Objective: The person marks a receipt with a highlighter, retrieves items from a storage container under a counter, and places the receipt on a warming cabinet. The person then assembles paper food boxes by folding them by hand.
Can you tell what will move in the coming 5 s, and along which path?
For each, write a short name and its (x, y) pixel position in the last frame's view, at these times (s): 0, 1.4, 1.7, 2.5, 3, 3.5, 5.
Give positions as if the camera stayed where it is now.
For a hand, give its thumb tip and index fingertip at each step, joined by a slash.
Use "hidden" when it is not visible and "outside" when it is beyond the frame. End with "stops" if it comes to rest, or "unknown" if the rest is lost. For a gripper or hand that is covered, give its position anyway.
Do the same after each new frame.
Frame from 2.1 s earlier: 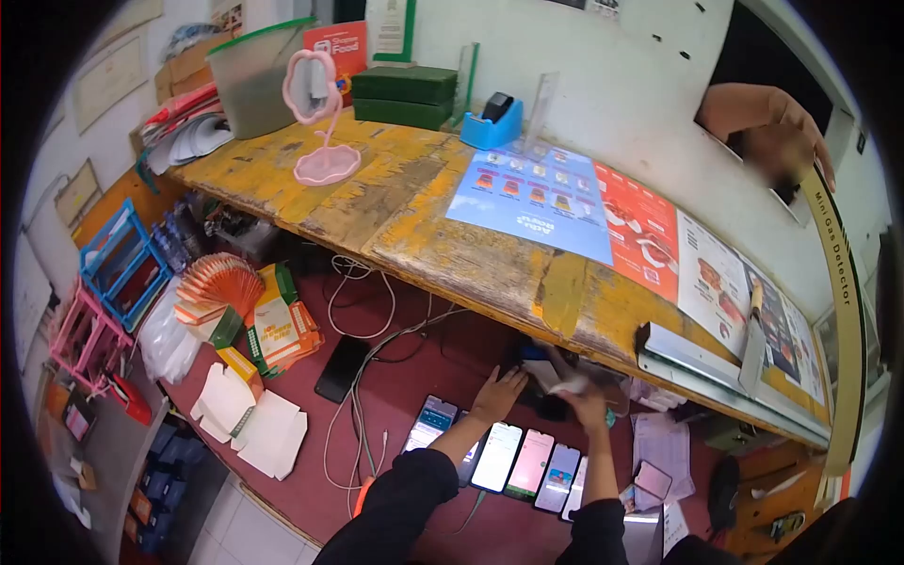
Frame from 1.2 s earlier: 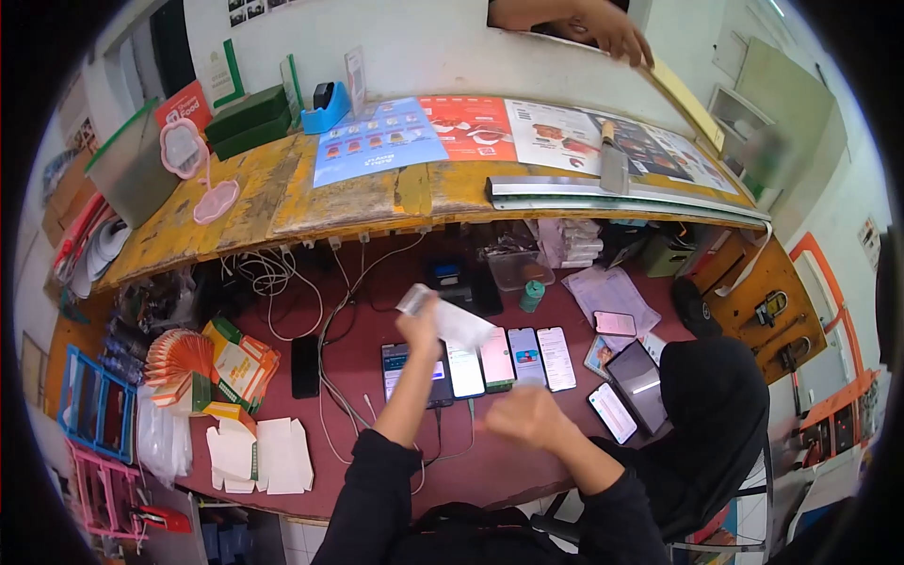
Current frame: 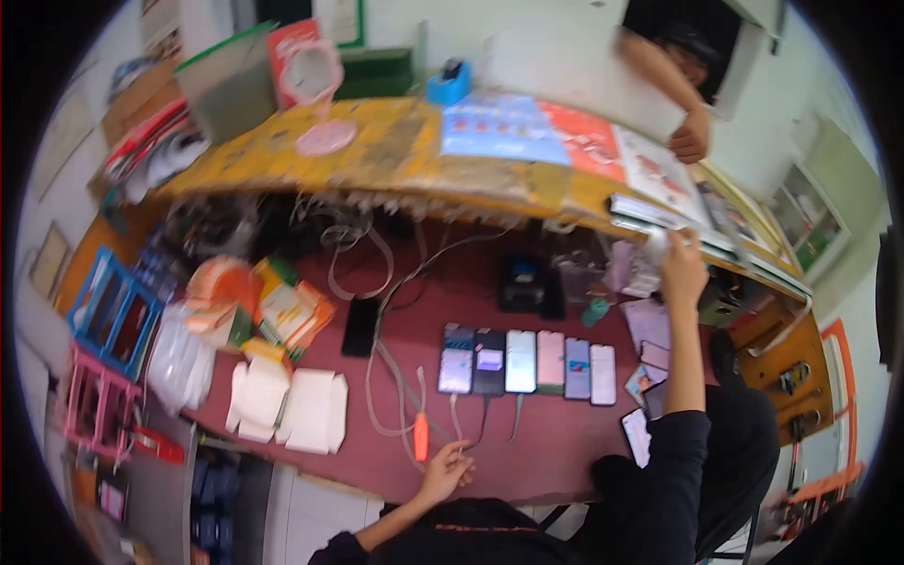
white paper receipt: (651, 260) (362, 438) (360, 423) (362, 431) (362, 431) (363, 433) (374, 441)
orange highlighter: (421, 436) (422, 423) (401, 467) (379, 462) (380, 455) (386, 448) (398, 463)
left hand: (470, 460)/(468, 443) (364, 447)/(360, 434) (369, 438)/(356, 416) (375, 463)/(360, 431) (377, 463)/(360, 430) (377, 464)/(361, 430) (391, 466)/(378, 433)
right hand: (673, 248)/(671, 229) (414, 422)/(420, 417) (386, 442)/(384, 450) (372, 460)/(378, 456) (371, 452)/(379, 450) (377, 446)/(385, 442) (394, 463)/(404, 459)

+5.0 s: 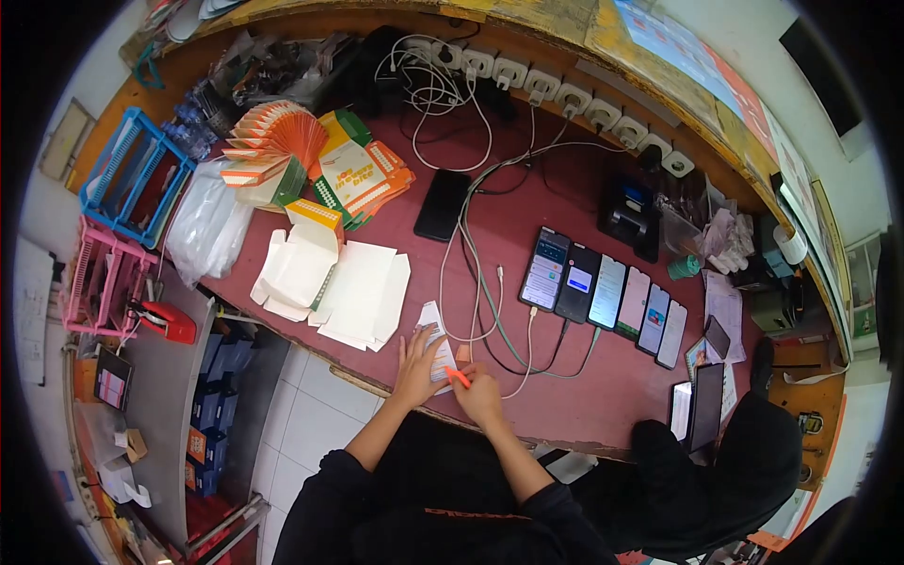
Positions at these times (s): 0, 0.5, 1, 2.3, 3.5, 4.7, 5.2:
white paper receipt: (438, 346) (437, 351) (442, 357) outside outside outside outside
left hand: (450, 380)/(446, 338) (451, 385)/(451, 343) (457, 396)/(459, 355) outside outside outside outside
right hand: (455, 378)/(466, 374) (456, 375)/(468, 373) (469, 372)/(476, 354) outside outside outside outside

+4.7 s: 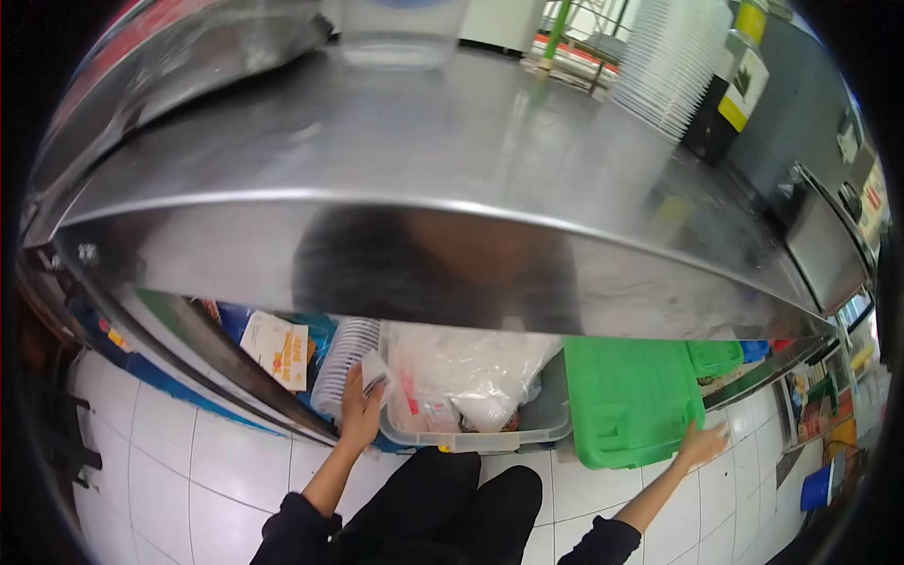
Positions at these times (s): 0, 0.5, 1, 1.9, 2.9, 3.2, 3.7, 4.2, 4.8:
white paper receipt: (374, 371) (391, 371) (386, 384) (399, 392) (395, 396) (391, 392) (392, 395) (390, 385) (390, 381)
pack of clear plastic bags: (473, 370) (466, 376) (492, 368) (482, 355) (493, 332) (476, 346) (476, 345) (475, 372) (475, 360)
left hand: (374, 385)/(362, 368) (396, 380)/(385, 359) (386, 390)/(370, 373) (396, 412)/(392, 394) (397, 422)/(396, 404) (399, 417)/(398, 399) (398, 416)/(395, 399) (396, 417)/(394, 396) (390, 398)/(385, 378)
right hand: (701, 425)/(729, 424) (453, 349)/(449, 300) (442, 392)/(423, 352) (527, 265)/(535, 247) (432, 346)/(444, 298) (515, 314)/(539, 275) (405, 333)/(403, 309) (445, 285)/(463, 262) (424, 329)/(431, 287)

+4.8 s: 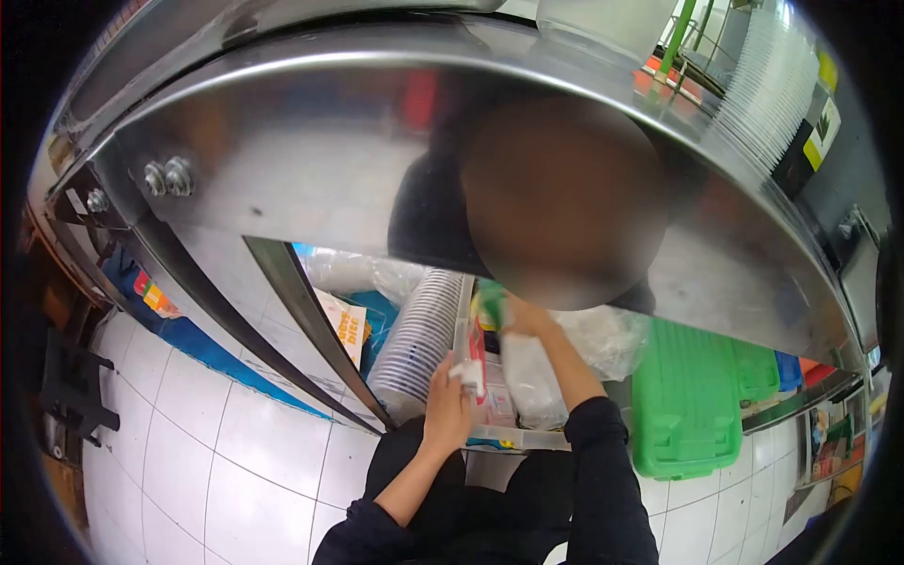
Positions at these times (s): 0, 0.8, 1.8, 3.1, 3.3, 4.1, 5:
white paper receipt: (468, 374) (439, 364) (445, 362) (448, 360) (450, 363) (449, 378) (459, 372)
pack of clear plastic bags: (554, 360) (547, 348) (581, 319) (605, 341) stops
clear zip bag with red seal: (482, 364) hidden (519, 318) (614, 332) stops
left hand: (466, 392)/(462, 372) (437, 373)/(417, 358) (447, 372)/(437, 360) (454, 372)/(433, 360) (456, 376)/(436, 361) (459, 384)/(440, 365) (459, 385)/(450, 370)
right hand: (496, 323)/(506, 281) (566, 268)/(572, 258) (533, 343)/(527, 336) (572, 372)/(578, 378) (568, 377)/(567, 384) (447, 302)/(452, 278) (584, 389)/(586, 388)

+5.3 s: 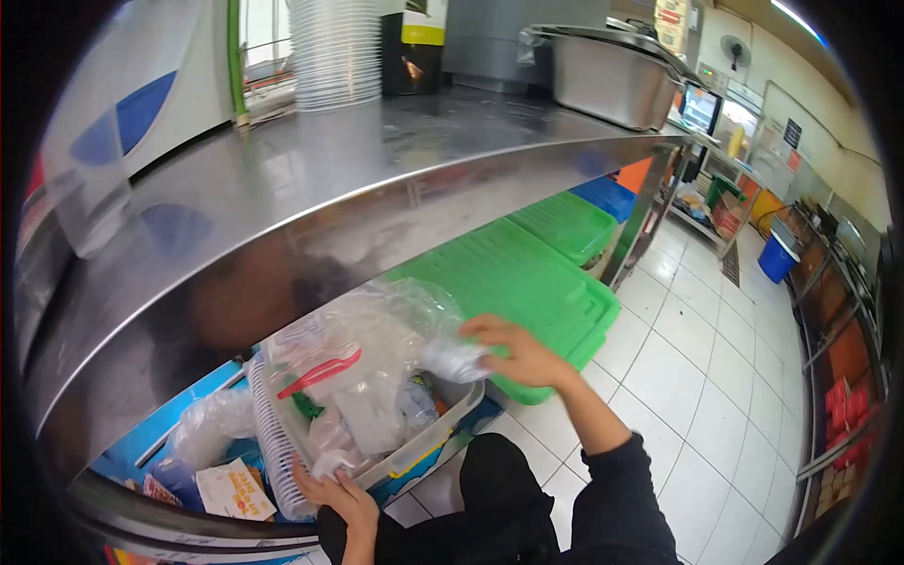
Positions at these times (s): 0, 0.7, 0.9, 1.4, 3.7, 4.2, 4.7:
white paper receipt: (332, 465) (405, 377) (295, 428) hidden hidden hidden hidden
green container lid: (520, 294) (485, 342) (408, 369) hidden hidden hidden hidden
small clear plastic packet: (455, 359) (559, 308) (514, 371) hidden hidden hidden hidden
left hand: (332, 468)/(305, 458) (410, 386)/(408, 379) (325, 417)/(325, 412) unknown
right hand: (483, 363)/(470, 347) (561, 323)/(563, 326) (526, 385)/(519, 392) unknown

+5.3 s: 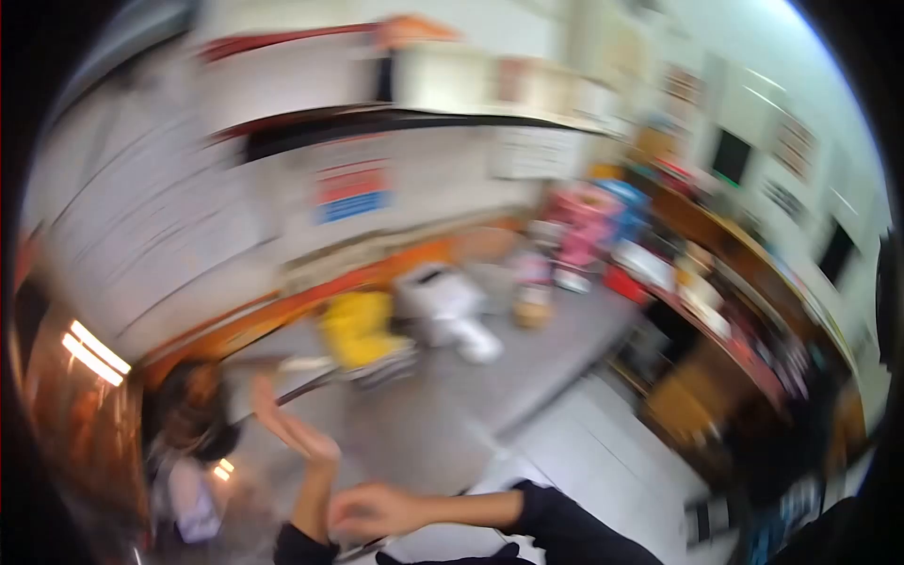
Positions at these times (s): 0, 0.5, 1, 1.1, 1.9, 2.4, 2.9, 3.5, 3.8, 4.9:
orange and white paper food box: hidden hidden (721, 277) (721, 277) (741, 293) (737, 273) (730, 267) (729, 256) stops
left hand: (285, 420)/(262, 388) (648, 451)/(640, 455) (691, 361)/(688, 360) (702, 337)/(701, 334) (736, 279)/(738, 283) (737, 270)/(738, 272) (733, 263)/(735, 266) (729, 264)/(730, 263) (729, 259)/(730, 261) (729, 268)/(729, 271)
right hand: (344, 526)/(339, 525) (741, 396)/(734, 393) (698, 406)/(696, 409) (721, 417)/(718, 421) (745, 296)/(741, 295) (735, 275)/(742, 274) (734, 273)/(737, 271) (734, 260)/(735, 260) (732, 257)/(734, 257) (733, 270)/(734, 269)

